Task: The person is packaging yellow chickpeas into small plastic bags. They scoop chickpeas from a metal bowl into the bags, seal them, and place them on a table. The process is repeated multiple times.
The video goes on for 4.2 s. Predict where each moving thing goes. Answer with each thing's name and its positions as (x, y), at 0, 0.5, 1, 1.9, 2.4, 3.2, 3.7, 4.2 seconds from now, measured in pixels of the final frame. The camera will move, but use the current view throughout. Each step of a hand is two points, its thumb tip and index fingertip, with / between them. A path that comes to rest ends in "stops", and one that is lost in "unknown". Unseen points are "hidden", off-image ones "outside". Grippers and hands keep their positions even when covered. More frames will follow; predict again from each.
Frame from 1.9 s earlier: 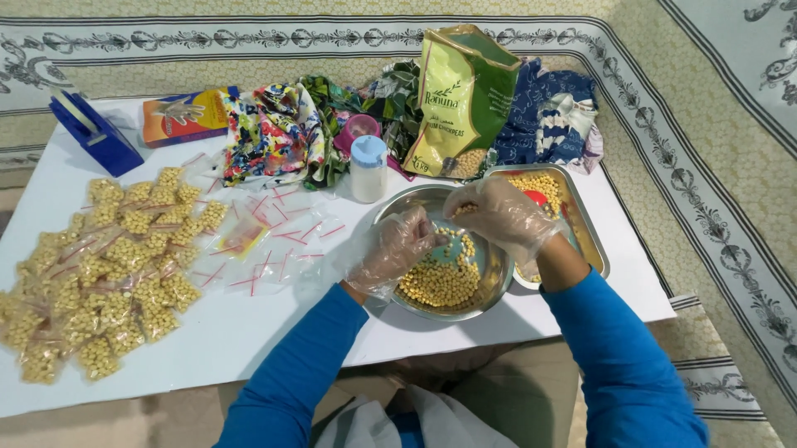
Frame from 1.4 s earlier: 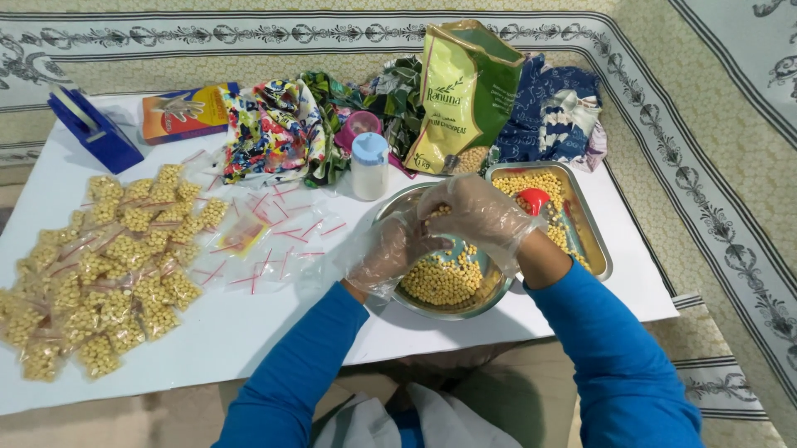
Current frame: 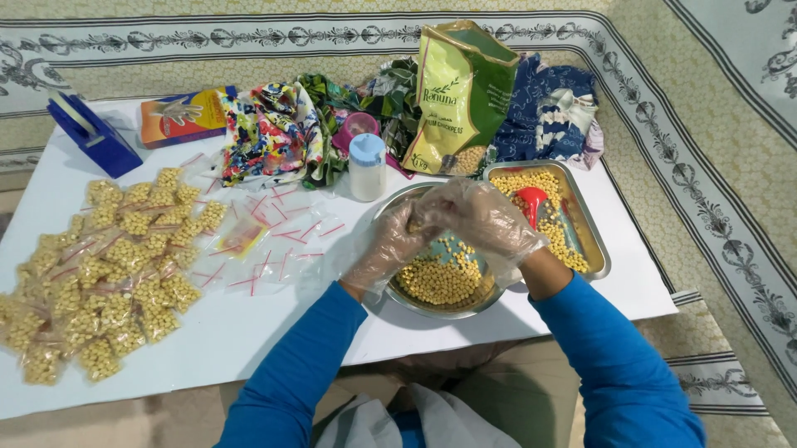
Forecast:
small clear zip bag of chickpeas: (420, 225) (418, 224) (419, 225) (420, 223) (425, 219) (428, 233) (313, 249) (140, 292)
left hand: (446, 230)/(434, 219) (448, 222)/(433, 217) (448, 220)/(433, 219) (448, 235)/(435, 213) (440, 228)/(438, 206) (428, 218)/(425, 212) (295, 234)/(303, 233) (96, 286)/(111, 290)
right hand: (426, 211)/(421, 207) (420, 288)/(431, 259) (458, 233)/(450, 228) (433, 216)/(425, 212) (442, 217)/(436, 209) (434, 225)/(428, 212) (309, 230)/(313, 226) (148, 266)/(148, 269)

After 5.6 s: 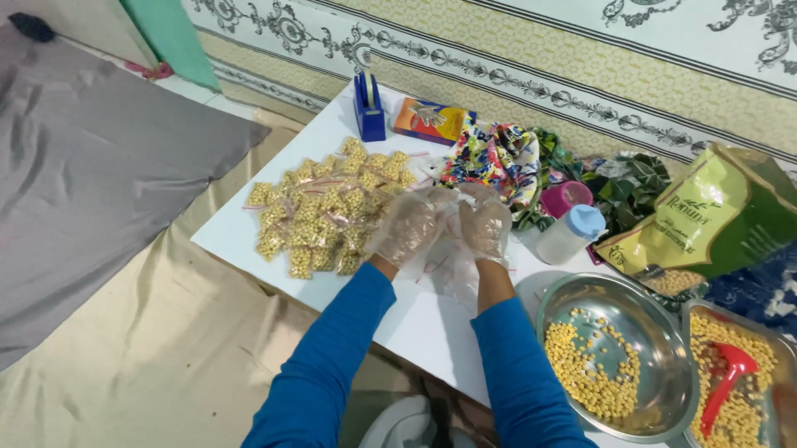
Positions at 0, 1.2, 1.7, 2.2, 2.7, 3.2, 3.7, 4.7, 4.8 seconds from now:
small clear zip bag of chickpeas: hidden hidden hidden (463, 198) (525, 209) (639, 273) (658, 316) (668, 323) (664, 324)
left hand: (435, 210)/(426, 180) (444, 209)/(438, 206) (446, 218)/(445, 211) (457, 199)/(449, 190) (551, 223)/(540, 180) (648, 290)/(640, 244) (654, 337)/(674, 288) (663, 331)/(690, 312) (667, 337)/(686, 310)
right hand: (461, 196)/(463, 190) (459, 216)/(464, 209) (454, 216)/(463, 215) (466, 204)/(468, 201) (515, 206)/(514, 201) (649, 277)/(641, 279) (671, 318)/(665, 318) (686, 320)/(668, 321) (681, 321)/(666, 322)

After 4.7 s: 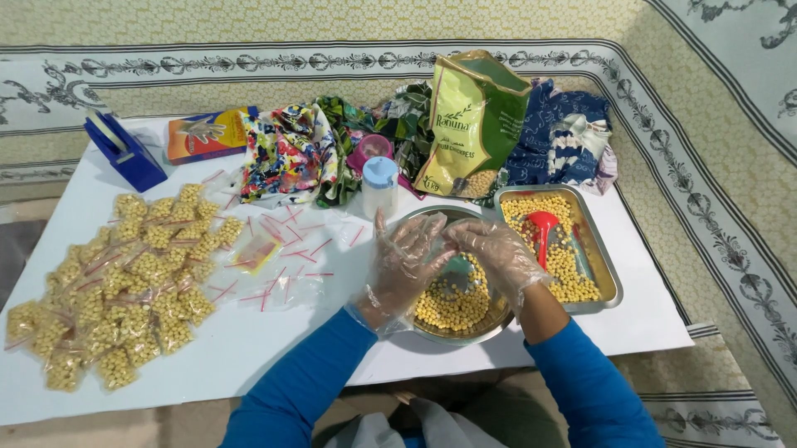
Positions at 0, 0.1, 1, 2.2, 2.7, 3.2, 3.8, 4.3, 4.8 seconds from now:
small clear zip bag of chickpeas: (441, 241) (441, 242) (442, 246) (444, 238) (432, 242) (410, 237) (432, 244) (448, 233) (441, 234)
left hand: (444, 248)/(447, 225) (451, 250)/(446, 223) (455, 236)/(449, 236) (449, 259)/(444, 229) (447, 244)/(435, 227) (440, 226)/(425, 212) (448, 245)/(437, 223) (467, 245)/(465, 224) (466, 242)/(455, 218)
right hand: (450, 232)/(441, 239) (451, 233)/(444, 239) (434, 241)/(438, 240) (444, 240)/(442, 231) (437, 235)/(442, 224) (417, 318)/(416, 287) (450, 322)/(449, 277) (483, 259)/(472, 252) (458, 233)/(446, 220)

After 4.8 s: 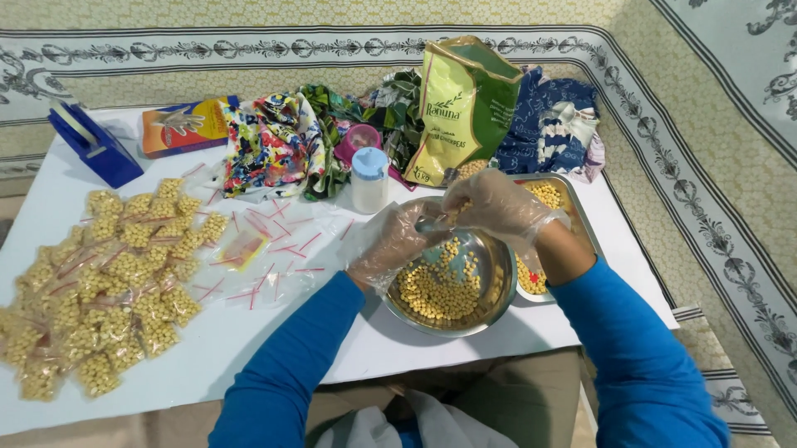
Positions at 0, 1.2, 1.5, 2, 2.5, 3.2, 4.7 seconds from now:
left hand: (457, 232)/(446, 209) (453, 230)/(441, 213) (454, 224)/(436, 209) (453, 229)/(439, 210) (456, 235)/(445, 218) (453, 236)/(441, 216) (450, 255)/(444, 237)
right hand: (449, 224)/(437, 211) (451, 197)/(450, 190) (425, 257)/(427, 242) (435, 305)/(429, 258) (462, 267)/(454, 263) (438, 221)/(424, 213) (447, 238)/(434, 231)

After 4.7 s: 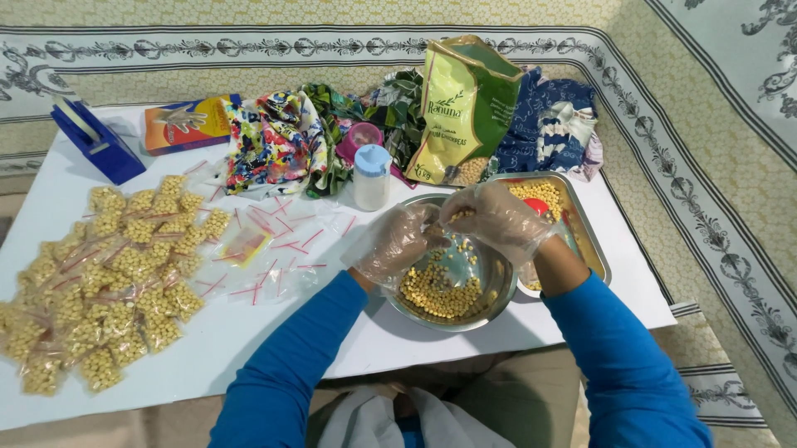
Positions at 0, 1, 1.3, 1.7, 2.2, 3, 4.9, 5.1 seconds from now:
small clear zip bag of chickpeas: (437, 229) (438, 216) (436, 216) (438, 217) (441, 221) (436, 233) (91, 258) hidden
left hand: (453, 247)/(448, 230) (454, 238)/(454, 219) (445, 243)/(451, 211) (455, 233)/(453, 207) (455, 211)/(457, 212) (442, 210)/(445, 220) (44, 262)/(35, 244) (42, 264)/(45, 243)
right hand: (451, 230)/(438, 223) (451, 214)/(447, 208) (451, 216)/(447, 206) (458, 218)/(451, 211) (451, 213)/(452, 202) (447, 219)/(446, 214) (89, 227)/(77, 213) (154, 193)/(138, 179)

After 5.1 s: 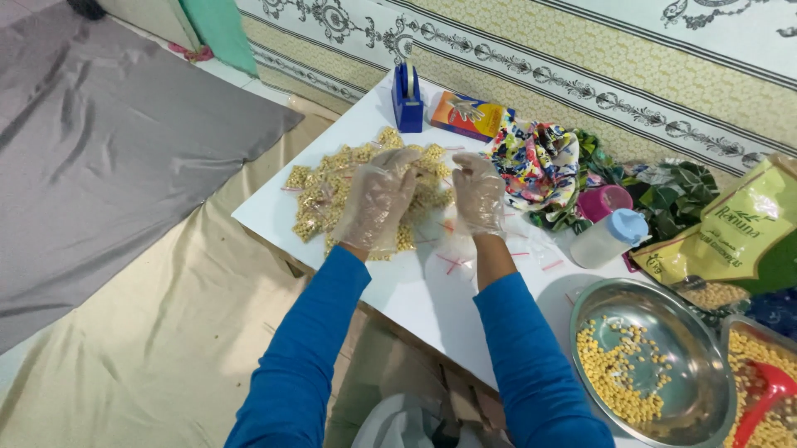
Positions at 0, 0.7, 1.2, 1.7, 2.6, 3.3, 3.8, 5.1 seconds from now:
small clear zip bag with red strip: hidden hidden hidden (499, 222) (662, 272) (711, 340) (678, 340) (698, 349)
left hand: (380, 180)/(389, 168) (480, 227)/(469, 216) (455, 223)/(455, 224) (493, 229)/(492, 201) (668, 282)/(674, 263) (706, 330)/(693, 324) (650, 314)/(647, 296) (721, 383)/(737, 339)
right hand: (454, 170)/(454, 155) (479, 220)/(486, 217) (504, 216)/(505, 201) (509, 211)/(511, 206) (676, 268)/(682, 261) (740, 340)/(732, 330) (706, 342)/(707, 333) (722, 344)/(717, 336)

